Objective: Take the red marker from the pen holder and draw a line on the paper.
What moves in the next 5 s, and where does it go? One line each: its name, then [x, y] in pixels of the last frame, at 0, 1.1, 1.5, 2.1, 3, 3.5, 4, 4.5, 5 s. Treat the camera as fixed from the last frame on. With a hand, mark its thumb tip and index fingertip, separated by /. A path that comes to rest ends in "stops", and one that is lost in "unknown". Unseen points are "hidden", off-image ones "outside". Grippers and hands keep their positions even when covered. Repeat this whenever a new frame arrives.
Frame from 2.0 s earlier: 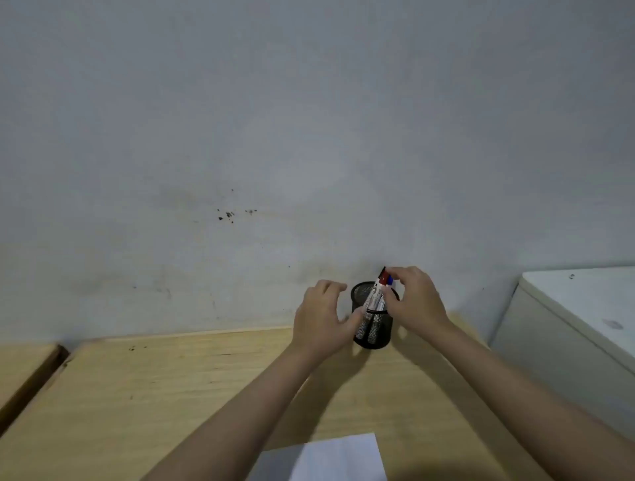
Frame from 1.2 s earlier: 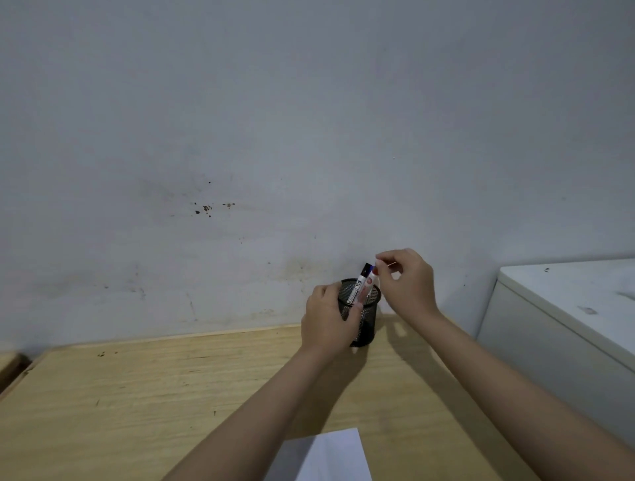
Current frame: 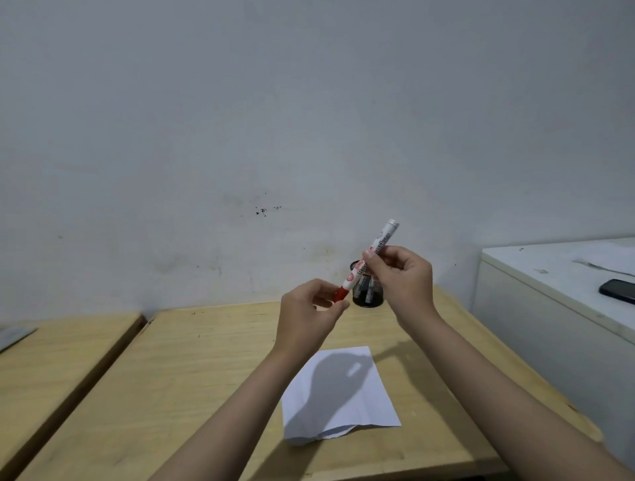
red marker: [366, 260] [361, 289] [351, 307] [317, 342] [308, 346] [322, 339] [343, 325] [350, 302] [343, 289]
red marker cap: [340, 295] [300, 330] [289, 340] [289, 340] [289, 340] [289, 340] [296, 322] [304, 303] [304, 297]
left hand: [348, 301]/[343, 292] [287, 341]/[288, 340] [285, 340]/[281, 327] [287, 377]/[281, 361] [288, 377]/[280, 361] [287, 379]/[279, 362] [295, 336]/[296, 334] [300, 308]/[303, 299] [303, 300]/[303, 293]
right hand: [366, 252]/[366, 256] [346, 293]/[345, 298] [326, 311]/[335, 312] [295, 347]/[299, 348] [286, 354]/[290, 354] [301, 342]/[304, 343] [323, 318]/[326, 319] [324, 298]/[329, 298] [317, 286]/[320, 287]

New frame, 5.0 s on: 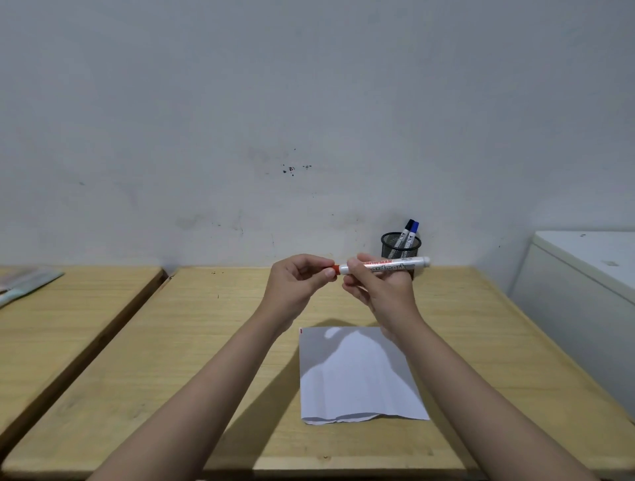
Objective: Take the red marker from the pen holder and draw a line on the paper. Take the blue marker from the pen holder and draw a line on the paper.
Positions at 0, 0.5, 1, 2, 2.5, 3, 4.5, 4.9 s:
red marker: [381, 266] [387, 246] [416, 235] [408, 248] stops
blue marker: [409, 243] [409, 243] [409, 243] [407, 226] [380, 237] [370, 253] [360, 300] [340, 319]
red marker cap: [334, 270] [376, 229] [429, 208] [420, 221] [416, 227] stops
blue marker cap: [415, 227] [415, 227] [415, 227] [412, 205] [390, 270] [336, 284] [301, 314] [301, 314]
left hand: [333, 273]/[334, 265] [365, 232]/[363, 224] [403, 237]/[385, 231] [405, 247]/[384, 238] [386, 250]/[382, 244] [352, 288]/[344, 277] [310, 345]/[300, 325] [310, 350]/[302, 329]
right hand: [351, 259]/[353, 260] [379, 238]/[376, 216] [426, 215]/[430, 205] [410, 210]/[412, 207] [395, 284]/[396, 268] [364, 246]/[365, 263] [331, 300]/[333, 301] [317, 323]/[317, 324]

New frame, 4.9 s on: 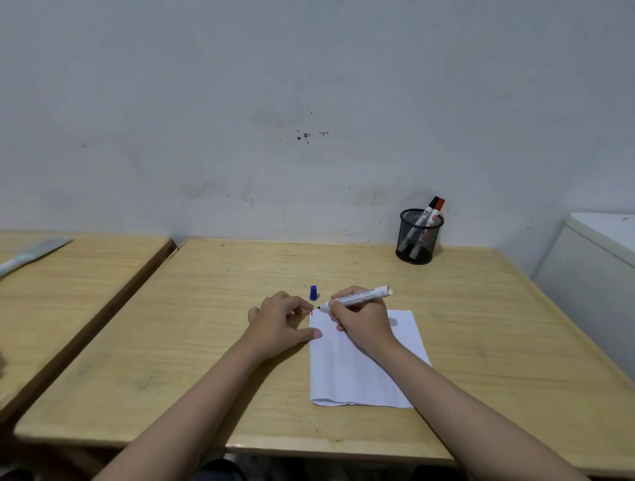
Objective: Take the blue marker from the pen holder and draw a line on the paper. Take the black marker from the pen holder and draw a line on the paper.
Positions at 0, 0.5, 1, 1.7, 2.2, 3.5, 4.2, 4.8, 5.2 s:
blue marker: [355, 300] [349, 302] [350, 302] [382, 291] [386, 284] [461, 188] [441, 209] [428, 223] [428, 223]
black marker: [419, 224] [419, 224] [419, 224] [419, 224] [419, 224] [419, 224] [416, 219] [418, 212] [386, 218]
blue marker cap: [314, 293] [314, 293] [314, 293] [323, 285] [341, 281] [493, 148] [461, 183] [440, 204] [440, 204]
black marker cap: [435, 201] [435, 201] [435, 201] [435, 201] [435, 201] [435, 201] [431, 198] [437, 189] [417, 247]
left hand: [323, 329]/[315, 307] [323, 329]/[314, 309] [324, 329]/[315, 310] [321, 283]/[322, 282] [338, 282]/[342, 276] [420, 216]/[409, 209] [428, 217]/[407, 224] [419, 219]/[404, 215] [407, 230]/[409, 222]
right hand: [331, 303]/[331, 303] [325, 306]/[326, 304] [327, 310]/[327, 310] [357, 284]/[355, 284] [356, 279]/[354, 279] [487, 160]/[492, 141] [428, 203]/[433, 195] [434, 196]/[434, 191] [421, 254]/[423, 253]

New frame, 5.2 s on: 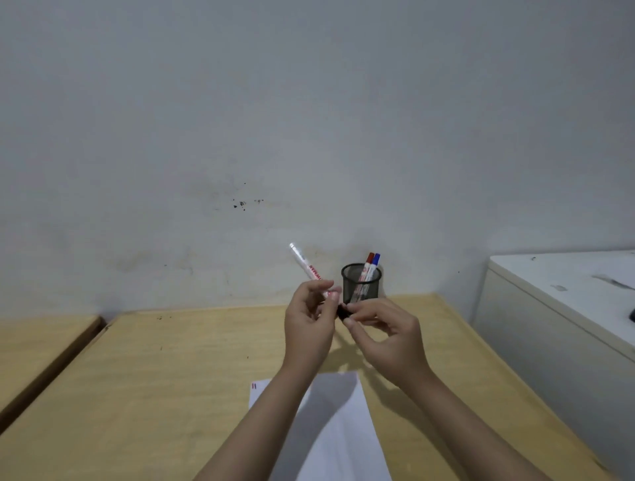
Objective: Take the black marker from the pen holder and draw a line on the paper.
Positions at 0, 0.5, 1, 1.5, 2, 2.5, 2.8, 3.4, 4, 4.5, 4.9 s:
black marker: [319, 281] [313, 306] [311, 311] [331, 317] [345, 328] [334, 338] [306, 354] [293, 373] [292, 374] [310, 366] [316, 363]
black marker cap: [343, 312] [279, 349] [269, 349] [269, 343] [244, 352] [248, 365] [248, 365] [248, 365] [248, 365] [248, 365] [261, 355]
left hand: [335, 295]/[335, 287] [298, 352]/[279, 345] [276, 354]/[271, 355] [266, 346]/[266, 350] [250, 359]/[249, 357] [244, 362]/[234, 352] [260, 411]/[255, 390] [263, 407]/[255, 393] [263, 406]/[255, 392] [252, 375]/[255, 341] [258, 357]/[259, 352]
right hand: [349, 319]/[351, 317] [305, 301]/[305, 320] [290, 313]/[284, 326] [311, 319]/[301, 320] [323, 336]/[315, 335] [304, 343]/[303, 343] [274, 359]/[279, 358] [265, 384]/[269, 383] [266, 388]/[269, 389] [284, 366]/[285, 368] [287, 359]/[290, 359]

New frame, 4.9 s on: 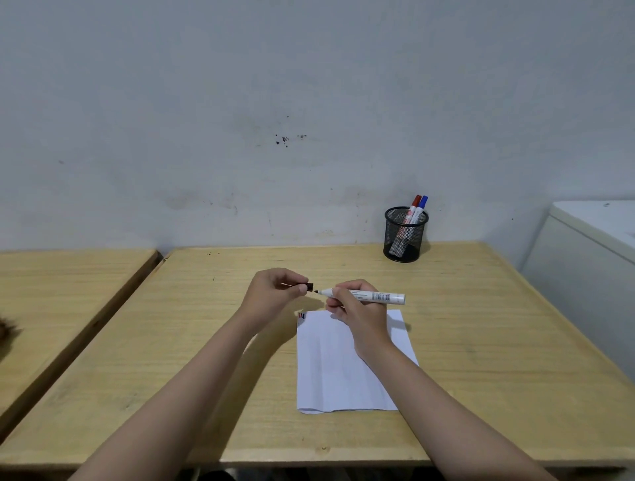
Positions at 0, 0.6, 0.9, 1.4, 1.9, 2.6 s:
black marker: [362, 296] [355, 280] [343, 249] [362, 239] [423, 188] [419, 216]
black marker cap: [309, 287] [309, 280] [305, 254] [345, 226] [436, 160] [426, 196]
left hand: [305, 289]/[306, 283] [304, 285]/[305, 277] [302, 255]/[303, 250] [342, 231]/[338, 221] [401, 219]/[386, 211] [401, 210]/[385, 201]
right hand: [333, 291]/[336, 291] [319, 279]/[325, 277] [324, 255]/[328, 270] [361, 238]/[356, 220] [432, 174]/[437, 157] [422, 197]/[438, 175]

